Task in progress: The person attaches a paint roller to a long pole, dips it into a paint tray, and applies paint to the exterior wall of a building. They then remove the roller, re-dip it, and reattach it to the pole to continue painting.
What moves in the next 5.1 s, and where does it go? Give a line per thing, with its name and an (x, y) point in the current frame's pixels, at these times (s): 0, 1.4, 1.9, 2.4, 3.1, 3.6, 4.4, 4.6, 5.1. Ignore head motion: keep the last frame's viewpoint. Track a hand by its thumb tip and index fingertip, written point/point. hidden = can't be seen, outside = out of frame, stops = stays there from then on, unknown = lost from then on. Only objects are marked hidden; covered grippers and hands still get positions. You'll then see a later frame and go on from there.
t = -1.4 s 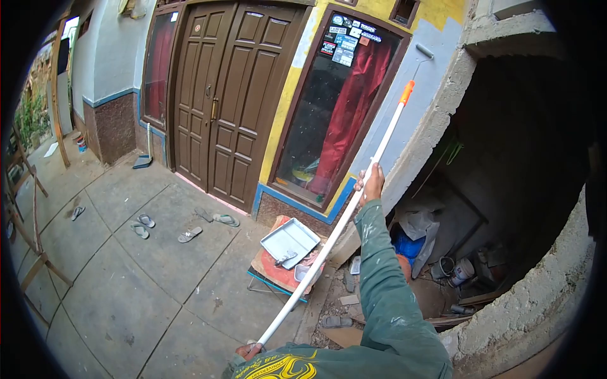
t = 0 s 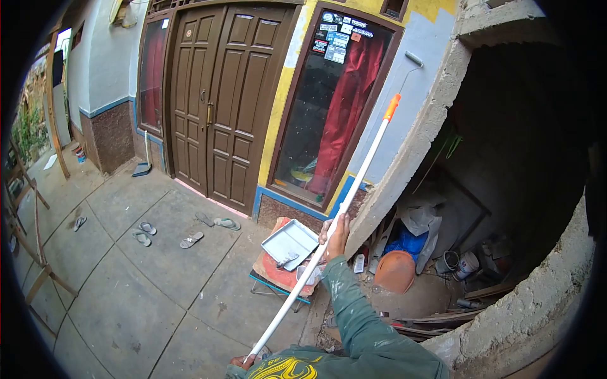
paint roller on long white pole: (345, 207) (342, 152) (331, 242) (323, 290) (333, 282) (343, 280) (345, 268) (346, 266) (350, 256)
left hand: (251, 354)/(250, 359) (296, 232)/(296, 244) (322, 259)/(324, 274) (311, 313)/(312, 319) (310, 329)/(308, 326) (322, 336)/(318, 331) (327, 326)/(322, 324) (330, 324)/(323, 321) (333, 310)/(328, 307)
right hand: (345, 215)/(337, 214) (332, 220)/(328, 208) (280, 331)/(284, 326) outside outside outside outside outside (294, 378)/outside

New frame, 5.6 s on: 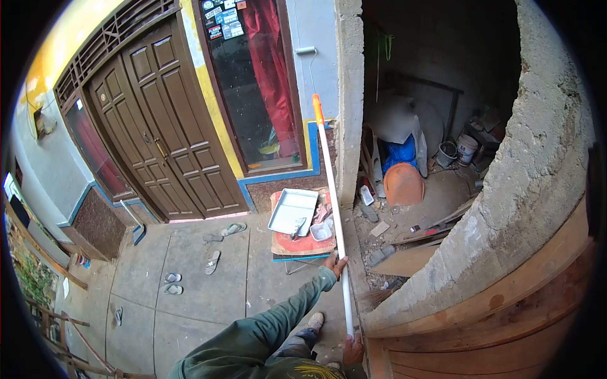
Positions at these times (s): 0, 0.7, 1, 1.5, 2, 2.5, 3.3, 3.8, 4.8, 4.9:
paint roller on long white pole: (334, 197) (332, 177) (332, 188) (333, 201) (334, 173) (333, 162) (332, 203) (331, 184) (328, 149) (327, 145)
left hand: (346, 257)/(342, 259) (343, 224)/(340, 225) (343, 245)/(340, 244) (346, 263)/(342, 264) (343, 217)/(340, 215) (341, 224)/(338, 216) (344, 288)/(343, 285) (344, 275)/(342, 272) (338, 202)/(334, 198) (336, 198)/(332, 193)
right hand: (349, 337)/(352, 337) (349, 317)/(351, 320) (347, 329)/(350, 330) (349, 341)/(350, 343) (350, 312)/(351, 313) (348, 295)/(350, 297) (346, 338)/(349, 338) (346, 327)/(349, 328) (343, 278)/(345, 280) (343, 273)/(346, 276)

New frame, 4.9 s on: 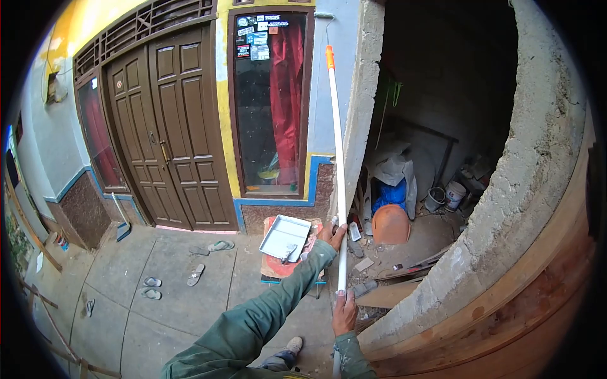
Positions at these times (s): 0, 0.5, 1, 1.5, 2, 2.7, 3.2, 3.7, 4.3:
paint roller on long white pole: (340, 180) (341, 168) (340, 170) (339, 169) (339, 164) (328, 141) stops
left hand: (343, 226)/(338, 222) (343, 230)/(340, 222) (343, 231)/(339, 222) (341, 233)/(338, 226) (342, 226)/(339, 223) (330, 205)/(326, 200) (329, 221)/(326, 212) stops
right hand: (342, 293)/(343, 296) (343, 271)/(345, 272) (345, 294)/(348, 282) (342, 294)/(347, 281) (342, 287)/(347, 275) (327, 267)/(330, 260) (327, 281)/(331, 273) (327, 278)/(332, 270) (329, 271)/(333, 263)

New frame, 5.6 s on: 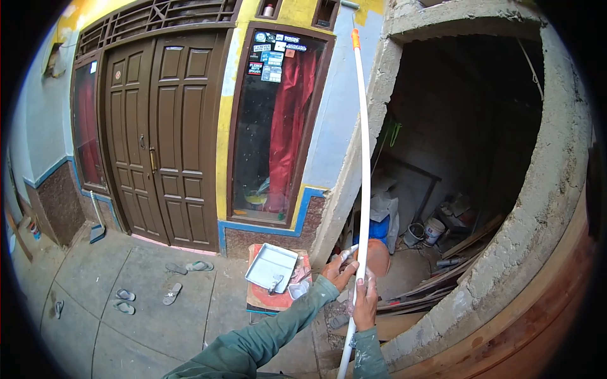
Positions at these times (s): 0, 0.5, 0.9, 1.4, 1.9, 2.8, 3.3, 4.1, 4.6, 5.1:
paint roller on long white pole: (366, 172) (364, 185) (367, 177) (370, 171) (364, 183) (367, 176) (370, 172) (366, 187) (375, 168) (373, 177)
left hand: (356, 265)/(353, 250) (355, 283)/(352, 269) (357, 283)/(355, 270) (352, 281)/(351, 266) (348, 282)/(348, 270) (346, 287)/(345, 275) (339, 288)/(339, 274) (346, 288)/(345, 275) (347, 288)/(346, 275) (354, 272)/(353, 259)
right hand: (363, 280)/(362, 269) (359, 305)/(358, 297) (364, 292)/(363, 283) (367, 280)/(366, 270) (359, 302)/(359, 292) (364, 284)/(363, 274) (369, 274)/(369, 264) (361, 299)/(361, 289) (375, 256)/(374, 246) (371, 276)/(370, 266)

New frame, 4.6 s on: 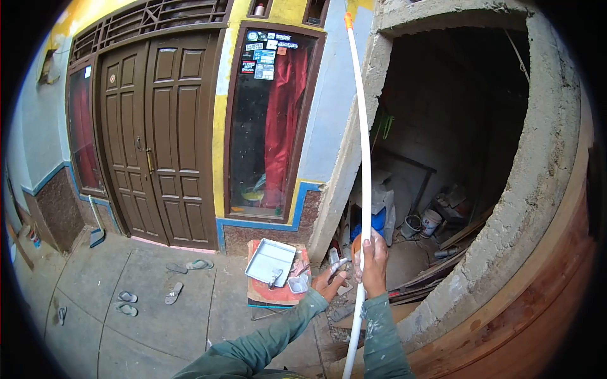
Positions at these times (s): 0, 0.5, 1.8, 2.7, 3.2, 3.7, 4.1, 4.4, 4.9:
paint roller on long white pole: (365, 156) (364, 166) (369, 171) (359, 196) (367, 189) (378, 178) (374, 187) (369, 197) (374, 187)
left hand: (343, 274)/(343, 262) (350, 258)/(348, 246) (370, 216)/(369, 214) (359, 271)/(356, 261) (366, 259)/(362, 250) (375, 271)/(369, 257) (371, 291)/(367, 283) (365, 309)/(362, 301) (370, 295)/(364, 283)
right hand: (369, 241)/(367, 232) (366, 260)/(365, 252) (363, 315)/(367, 301) (352, 353)/(357, 341) (360, 331)/(365, 317) (373, 312)/(377, 296) (368, 333)/(373, 319) (362, 350)/(369, 336) (371, 338)/(373, 323)

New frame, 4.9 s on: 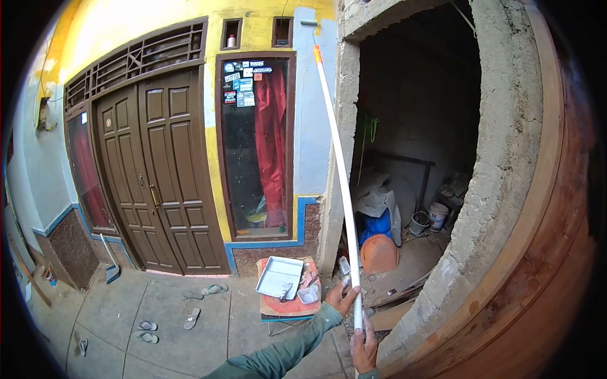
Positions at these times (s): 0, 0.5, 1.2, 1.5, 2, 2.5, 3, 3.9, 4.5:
paint roller on long white pole: (344, 188) (353, 176) (347, 195) (347, 202) (349, 177) (339, 173) (342, 199) (338, 206) (332, 207)
left hand: (357, 290)/(352, 279) (366, 257)/(361, 245) (362, 298)/(358, 286) (364, 313)/(358, 301) (365, 278)/(359, 264) (355, 257)/(349, 244) (356, 293)/(351, 281) (350, 308)/(343, 293) (344, 302)/(336, 289)
right hand: (361, 330)/(365, 316) (370, 304)/(375, 289) (362, 340)/(368, 328) (363, 351)/(368, 339) (364, 323)/(370, 309) (357, 315)/(362, 300) (357, 352)/(362, 340) (350, 364)/(355, 352) (346, 362)/(349, 352)

